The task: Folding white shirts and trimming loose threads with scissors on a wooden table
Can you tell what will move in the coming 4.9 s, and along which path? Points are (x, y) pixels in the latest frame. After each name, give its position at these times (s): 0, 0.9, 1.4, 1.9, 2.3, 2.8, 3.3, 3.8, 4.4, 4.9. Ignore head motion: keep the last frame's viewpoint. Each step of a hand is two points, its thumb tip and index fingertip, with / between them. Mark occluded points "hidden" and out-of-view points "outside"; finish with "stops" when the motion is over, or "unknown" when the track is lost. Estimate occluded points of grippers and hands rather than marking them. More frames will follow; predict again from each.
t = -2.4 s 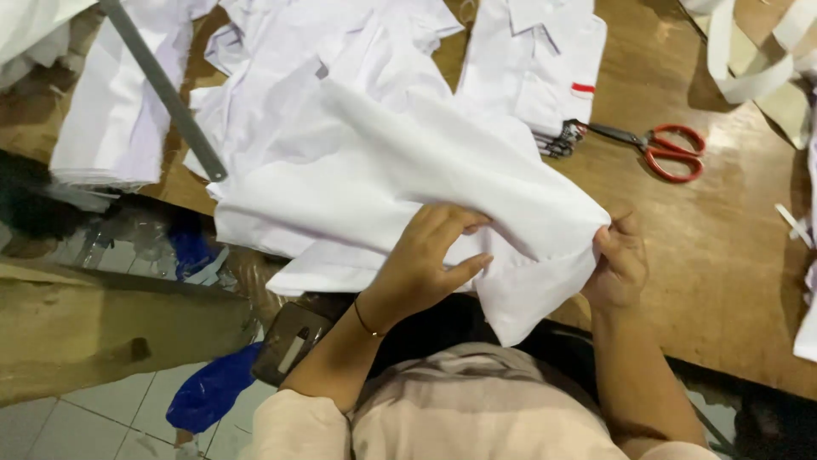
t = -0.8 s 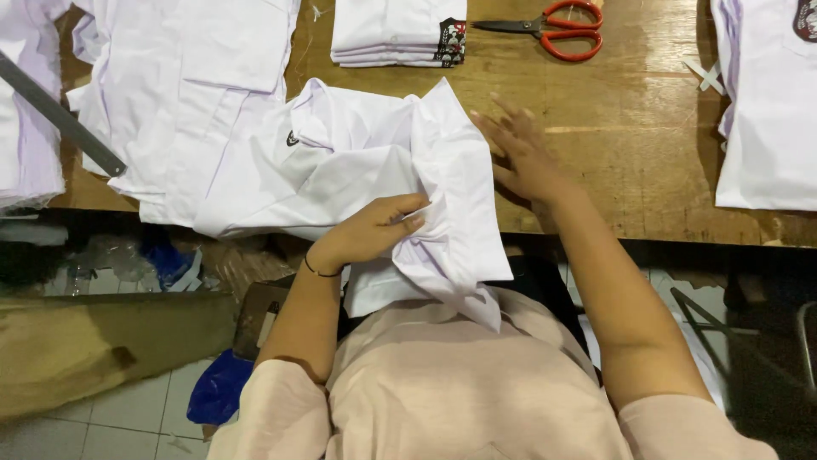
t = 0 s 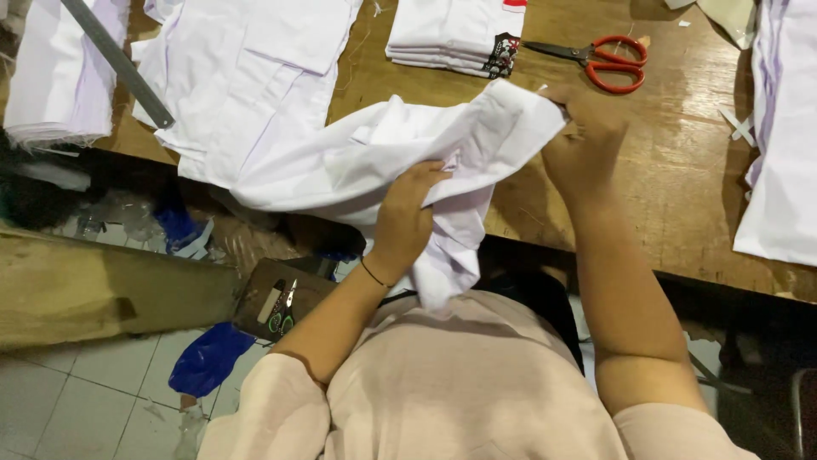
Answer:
white collared shirt with blue label: (428, 160) (566, 175) (539, 160) (503, 213) (507, 216) (505, 219) (502, 219) (503, 216) (506, 211) (508, 210)
left hand: (415, 208)/(445, 171) (471, 10)/(483, 10) (414, 15)/(416, 13) (414, 113)/(403, 122) (458, 113)/(456, 76) (584, 170)/(591, 141) (583, 168)/(592, 144) (599, 145)/(594, 141) (590, 160)/(599, 130) (585, 143)/(592, 118)
right hand: (542, 100)/(535, 98) (803, 173)/(799, 140) (739, 68)/(750, 85) (604, 127)/(608, 138) (639, 133)/(640, 123) (601, 155)/(603, 147) (650, 115)/(651, 127) (638, 129)/(639, 116) (600, 156)/(603, 148) (610, 146)/(617, 140)

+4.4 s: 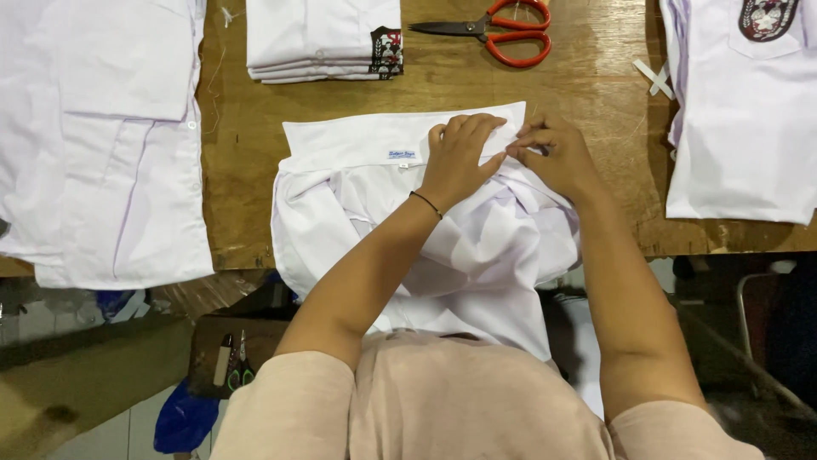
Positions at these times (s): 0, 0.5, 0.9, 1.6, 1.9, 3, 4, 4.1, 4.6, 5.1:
white collared shirt with blue label: (428, 230) (430, 228) (429, 218) (423, 201) stops
large red-handled scissors: (483, 28) (483, 28) (483, 28) (481, 23) (489, 19) (588, 137) (571, 145) (570, 145) (586, 133) (589, 137)
left hand: (501, 159)/(503, 123) (491, 143)/(492, 112) (498, 114)/(497, 87) (504, 64)/(505, 35) (503, 47)/(494, 30) (496, 108)/(495, 109) (490, 102)/(488, 107) (491, 102)/(488, 108) (484, 82)/(482, 97) (502, 114)/(505, 110)
right hand: (511, 153)/(511, 144) (520, 138)/(525, 128) (511, 85)/(514, 91) (520, 35)/(504, 2) (523, 33)/(512, 8) (589, 160)/(611, 140) (581, 159)/(596, 140) (582, 159)/(596, 143) (596, 154)/(613, 131) (599, 157)/(618, 137)

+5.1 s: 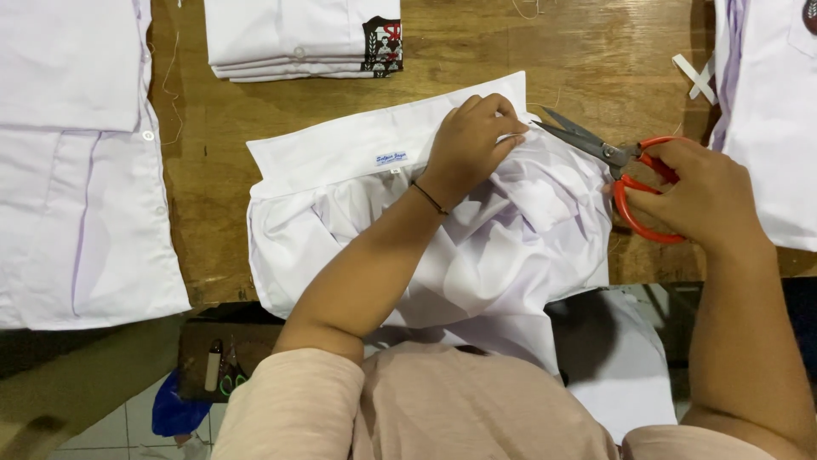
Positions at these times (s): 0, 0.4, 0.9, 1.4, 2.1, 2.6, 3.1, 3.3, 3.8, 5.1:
large red-handled scissors: (615, 158) (606, 164) (601, 158) (602, 140) (617, 119) (596, 107) (604, 123) (609, 147) (606, 156) (622, 87)
left hand: (520, 139)/(523, 134) (508, 127)/(509, 132) (503, 125)/(504, 130) (498, 125)/(504, 130) (488, 94)/(488, 105) (521, 122)/(525, 114) (521, 119)/(523, 123) (517, 110)/(522, 117) (525, 92)/(514, 103) (522, 92)/(522, 113)
right hand: (628, 192)/(652, 168) (624, 194)/(639, 167) (630, 185)/(650, 170) (625, 162)/(650, 144) (630, 150)/(640, 126) (577, 133)/(610, 141) (601, 152)/(623, 148) (622, 179)/(636, 165) (626, 183)/(641, 148) (608, 121)/(626, 107)

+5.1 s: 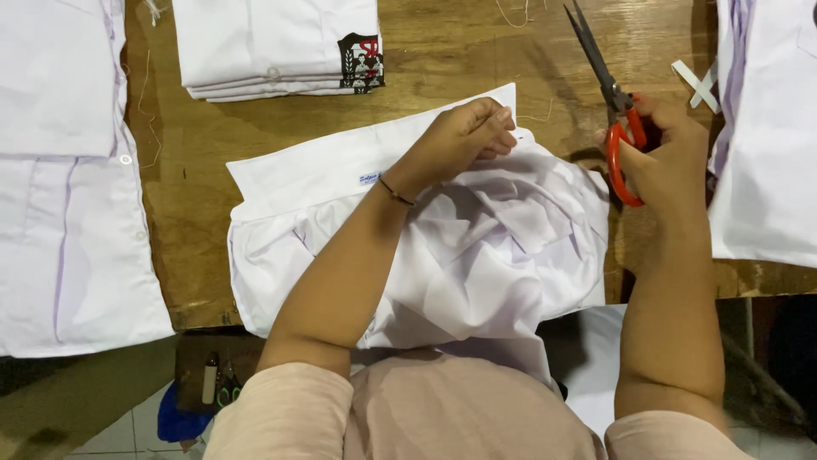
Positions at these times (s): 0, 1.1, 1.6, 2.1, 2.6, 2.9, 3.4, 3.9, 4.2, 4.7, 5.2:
large red-handled scissors: (617, 102) (598, 102) (594, 131) (595, 151) (597, 151) (595, 152) (599, 149) (592, 151) (593, 149) (591, 148) (602, 136)
left hand: (507, 112)/(509, 132) (509, 114)/(520, 92) (506, 118)/(509, 115) (495, 104)/(498, 109) (500, 113)/(504, 113) (499, 99)/(499, 103) (501, 117)/(507, 110) (499, 97)/(500, 102) (499, 94)/(503, 101) (498, 97)/(508, 96) (504, 93)/(506, 101)
right hand: (602, 137)/(621, 123) (569, 131)/(613, 144) (601, 161)/(619, 140) (613, 177)/(626, 146) (617, 176)/(629, 143) (614, 176)/(627, 147) (619, 175)/(632, 144) (614, 176)/(624, 146) (612, 176)/(624, 144) (612, 171)/(623, 146) (623, 166)/(635, 143)

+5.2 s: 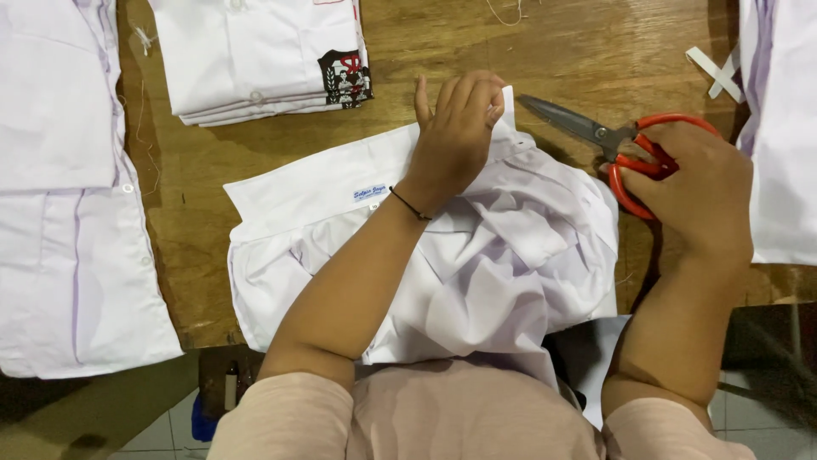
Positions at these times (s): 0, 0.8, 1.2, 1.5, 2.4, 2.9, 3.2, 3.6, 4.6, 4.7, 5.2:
white collared shirt with blue label: (421, 253) (423, 259) (423, 259) (423, 259) (423, 259) (424, 268) (425, 267) (427, 271) (419, 273) (417, 277) (419, 284)
large red-handled scissors: (609, 139) (619, 125) (618, 126) (613, 129) (599, 133) (597, 131) (522, 172) (350, 245) (287, 243) (288, 243) (273, 254)
left hand: (493, 106)/(497, 112) (502, 101)/(516, 107) (479, 84)/(500, 73) (462, 74)/(466, 39) (452, 128)/(460, 117) (206, 273)/(202, 257) (222, 286)/(189, 260) (208, 293)/(171, 261) (195, 278)/(171, 262) (190, 285)/(169, 266) (228, 333)/(204, 336)
right hand: (634, 170)/(647, 145) (633, 161)/(651, 135) (628, 159)/(647, 135) (629, 162)/(641, 136) (609, 164)/(626, 149) (594, 156)/(609, 145) (519, 201)/(540, 186) (360, 274)/(370, 253) (304, 269)/(303, 246) (306, 268)/(303, 245) (251, 282)/(286, 265)

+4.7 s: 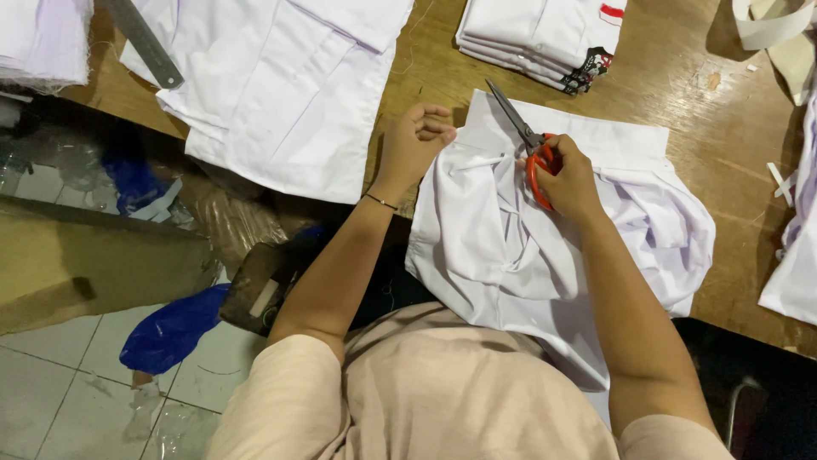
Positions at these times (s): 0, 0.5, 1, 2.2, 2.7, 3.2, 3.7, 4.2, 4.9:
white collared shirt with blue label: (554, 230) (565, 231) (571, 230) (571, 229) (569, 225) (570, 225) (569, 224) (571, 221) (578, 227)
large red-handled scissors: (532, 142) (579, 126) (541, 130) (554, 142) (528, 243) (500, 244) (490, 230) (493, 232) (537, 232)
left hand: (453, 136)/(446, 115) (487, 176)/(487, 164) (491, 184)/(479, 174) (486, 174)/(478, 171) (474, 168)/(474, 167) (468, 163)/(468, 167) (470, 166)/(469, 168) (464, 160)/(462, 167) (424, 145)/(425, 101)
right hand: (532, 167)/(543, 148) (539, 142)/(567, 143) (496, 165)/(528, 156) (497, 165)/(529, 160) (535, 255)/(518, 273) (503, 249)/(486, 270) (495, 233)/(476, 254) (505, 233)/(476, 263) (550, 239)/(514, 256)

